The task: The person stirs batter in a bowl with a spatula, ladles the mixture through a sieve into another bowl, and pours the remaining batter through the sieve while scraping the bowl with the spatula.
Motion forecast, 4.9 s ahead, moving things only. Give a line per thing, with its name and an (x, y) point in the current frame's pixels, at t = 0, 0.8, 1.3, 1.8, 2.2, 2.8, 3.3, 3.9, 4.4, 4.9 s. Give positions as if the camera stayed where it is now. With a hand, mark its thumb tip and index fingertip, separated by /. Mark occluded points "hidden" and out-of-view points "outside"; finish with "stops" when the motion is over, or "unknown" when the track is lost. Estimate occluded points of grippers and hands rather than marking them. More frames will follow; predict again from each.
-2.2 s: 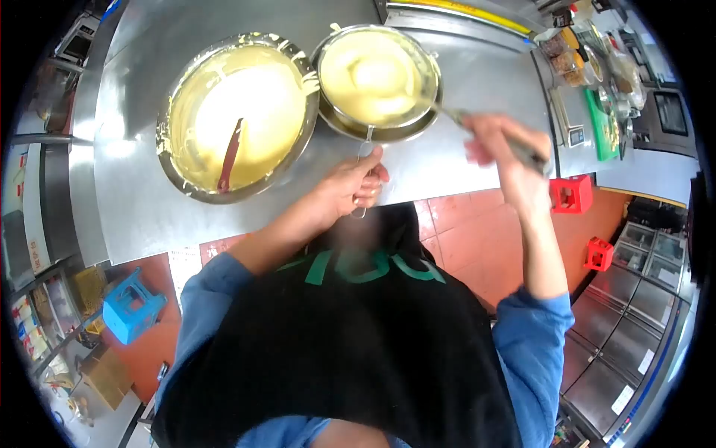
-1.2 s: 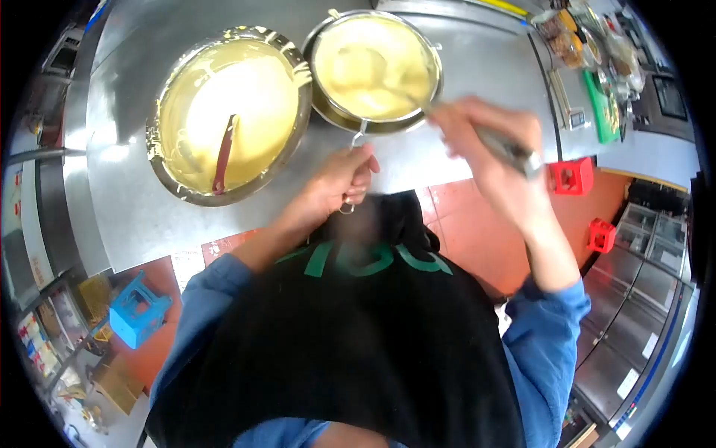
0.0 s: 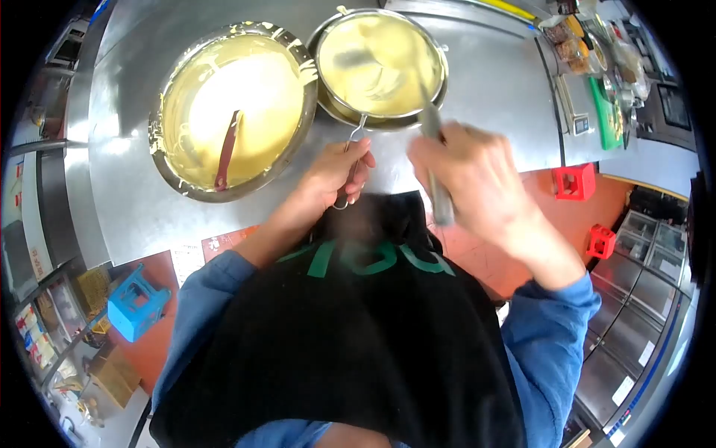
long steel ladle: (425, 99) (422, 99) (410, 104) (488, 81) (266, 98) (291, 116) (317, 93) (427, 81) (450, 105) (299, 93)
left hand: (368, 139)/(368, 164) (365, 139)/(363, 165) (369, 140)/(365, 166) (300, 201)/(303, 195) (169, 193)/(167, 192) (181, 174)/(181, 169) (196, 166)/(197, 159) stops
right hand: (429, 179)/(431, 173) (441, 164)/(445, 160) (444, 191)/(451, 188) (585, 138)/(558, 122) (328, 151)/(304, 143) (341, 78)/(331, 94) (403, 59)/(375, 69) (474, 157)/(461, 132) (518, 154)/(509, 131) (383, 125)/(366, 116)

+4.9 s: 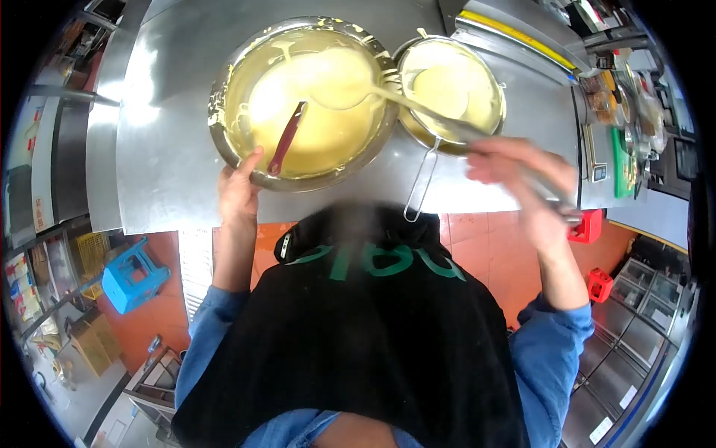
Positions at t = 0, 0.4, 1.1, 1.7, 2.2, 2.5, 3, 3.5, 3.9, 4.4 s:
long steel ladle: (431, 113) (390, 122) (485, 124) (526, 144) (504, 163) (539, 171) (417, 123) (381, 130) (408, 119) (504, 128)
red-handled spatula: (289, 134) (289, 134) (289, 134) (289, 134) (289, 134) (289, 134) (245, 115) (236, 121) (253, 127) (255, 125)
left hand: (256, 150)/(250, 145) (257, 149)/(255, 145) (255, 147)/(249, 144) (257, 150)/(248, 144) (259, 148)/(251, 141) (254, 158)/(223, 140) (231, 129)/(233, 115) (216, 129)/(206, 132) (230, 138)/(235, 136) (235, 137)/(234, 133)
right hand: (499, 163)/(482, 151) (419, 126)/(406, 124) (584, 150)/(554, 138) (537, 234)/(531, 215) (511, 249)/(507, 233) (581, 231)/(571, 215) (479, 175)/(464, 164) (428, 119)/(409, 122) (475, 116)/(450, 115) (626, 170)/(589, 149)

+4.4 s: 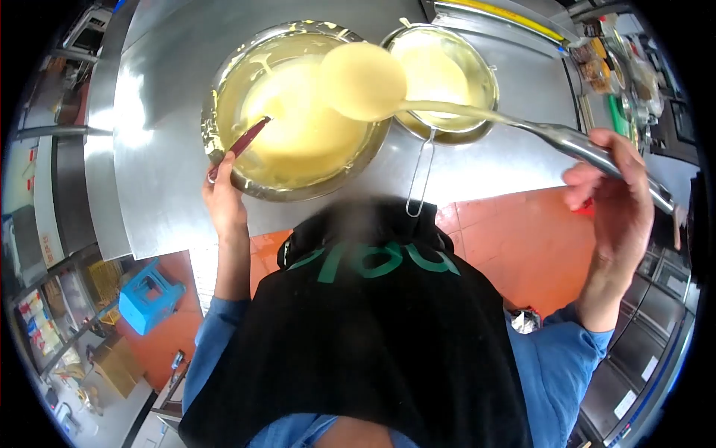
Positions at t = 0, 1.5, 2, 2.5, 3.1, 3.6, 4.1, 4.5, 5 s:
long steel ladle: (492, 116) (376, 111) (388, 118) (429, 109) (505, 130) (526, 140) (373, 114) (365, 138) (378, 130)
right hand: (626, 149)/(585, 129) (420, 166)/(398, 147) (452, 101)/(430, 105) (531, 107)/(499, 102) (526, 206)/(521, 191) (553, 219)/(553, 202) (416, 165)/(399, 161) (401, 141)/(386, 136) (449, 106)/(426, 114)

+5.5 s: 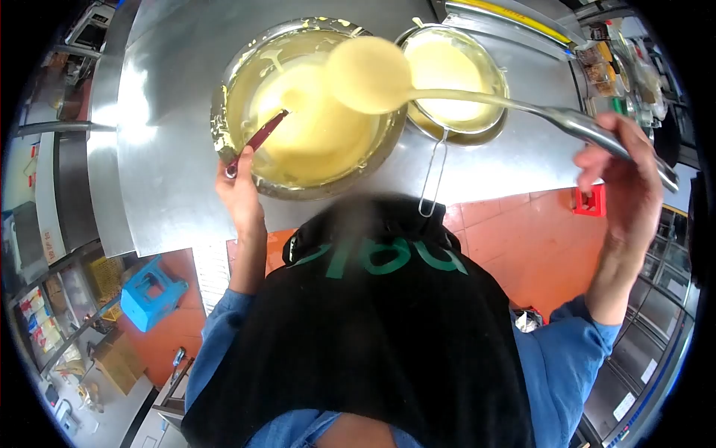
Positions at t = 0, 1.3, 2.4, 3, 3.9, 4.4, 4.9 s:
long steel ladle: (509, 103) (457, 116) (407, 130) (497, 95) (527, 142) (537, 141) (535, 139)
red-handled spatula: (263, 134) (263, 135) (264, 135) (263, 135) (277, 142) stops
left hand: (246, 148)/(240, 143) (247, 149)/(242, 146) (247, 148)/(241, 145) (247, 147)/(243, 143) (424, 168)/(433, 175) (437, 153)/(437, 171) (434, 154)/(431, 170)
right hand: (630, 129)/(594, 115) (539, 163)/(519, 138) (480, 110)/(455, 117) (609, 94)/(565, 89) (555, 184)/(552, 174) (549, 186)/(543, 176) (539, 175)/(535, 166)

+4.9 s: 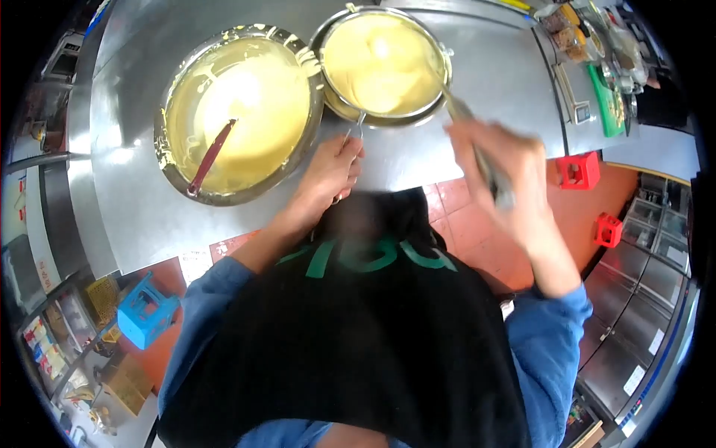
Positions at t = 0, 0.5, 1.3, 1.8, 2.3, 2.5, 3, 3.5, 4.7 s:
long steel ladle: (447, 96) (434, 91) (427, 98) (413, 98) (413, 109) (422, 122) (424, 124) (415, 111) (452, 60)
wire-handled metal sieve: (383, 63) (379, 62) (384, 64) (384, 64) (383, 64) (382, 65) (386, 59) (391, 50) (387, 64)
left hand: (360, 139)/(360, 156) (357, 139)/(354, 156) (359, 141)/(357, 156) (359, 142)/(357, 156) (360, 138)/(358, 154) (360, 139)/(359, 155) (367, 141)/(370, 151) (373, 138)/(379, 152) (362, 144)/(363, 159)
right hand: (462, 139)/(454, 128) (451, 139)/(452, 128) (446, 167)/(447, 163) (432, 173)/(439, 169) (443, 168)/(438, 163) (444, 187)/(437, 184) (440, 183)/(447, 177) (414, 160)/(429, 152) (503, 59)/(493, 65)

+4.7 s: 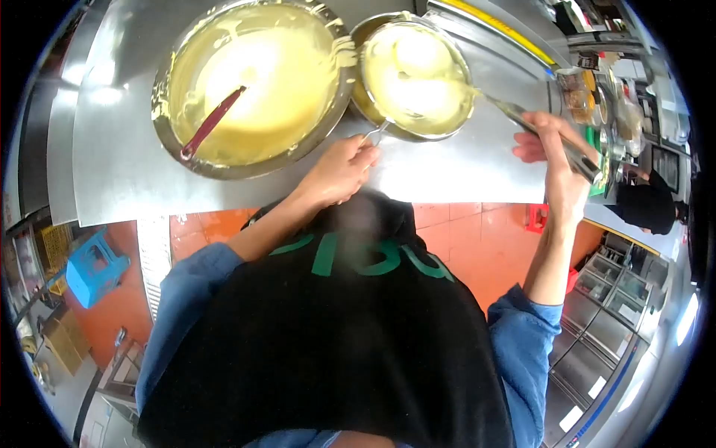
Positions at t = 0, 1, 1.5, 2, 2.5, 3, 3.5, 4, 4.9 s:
long steel ladle: (488, 99) (472, 131) (444, 133) (431, 120) stops
large steel mixing bowl: (253, 85) (253, 85) (253, 85) (253, 85) (247, 81) (180, 78) outside outside (535, 16)
red-handled spatula: (215, 118) (215, 118) (215, 118) (215, 118) (240, 93) (244, 76) outside hidden (518, 56)
left hand: (376, 151)/(371, 165) (353, 169)/(354, 177) (157, 177)/(169, 171) (138, 132)/(154, 126) (186, 50)/(190, 41) (114, 77)/(116, 53) unknown
right hand: (544, 120)/(530, 120) (490, 205)/(492, 190) (461, 207)/(448, 187) (352, 107)/(335, 79) (235, 112)/(255, 92) (288, 106)/(280, 76) (520, 50)/(531, 46) unknown

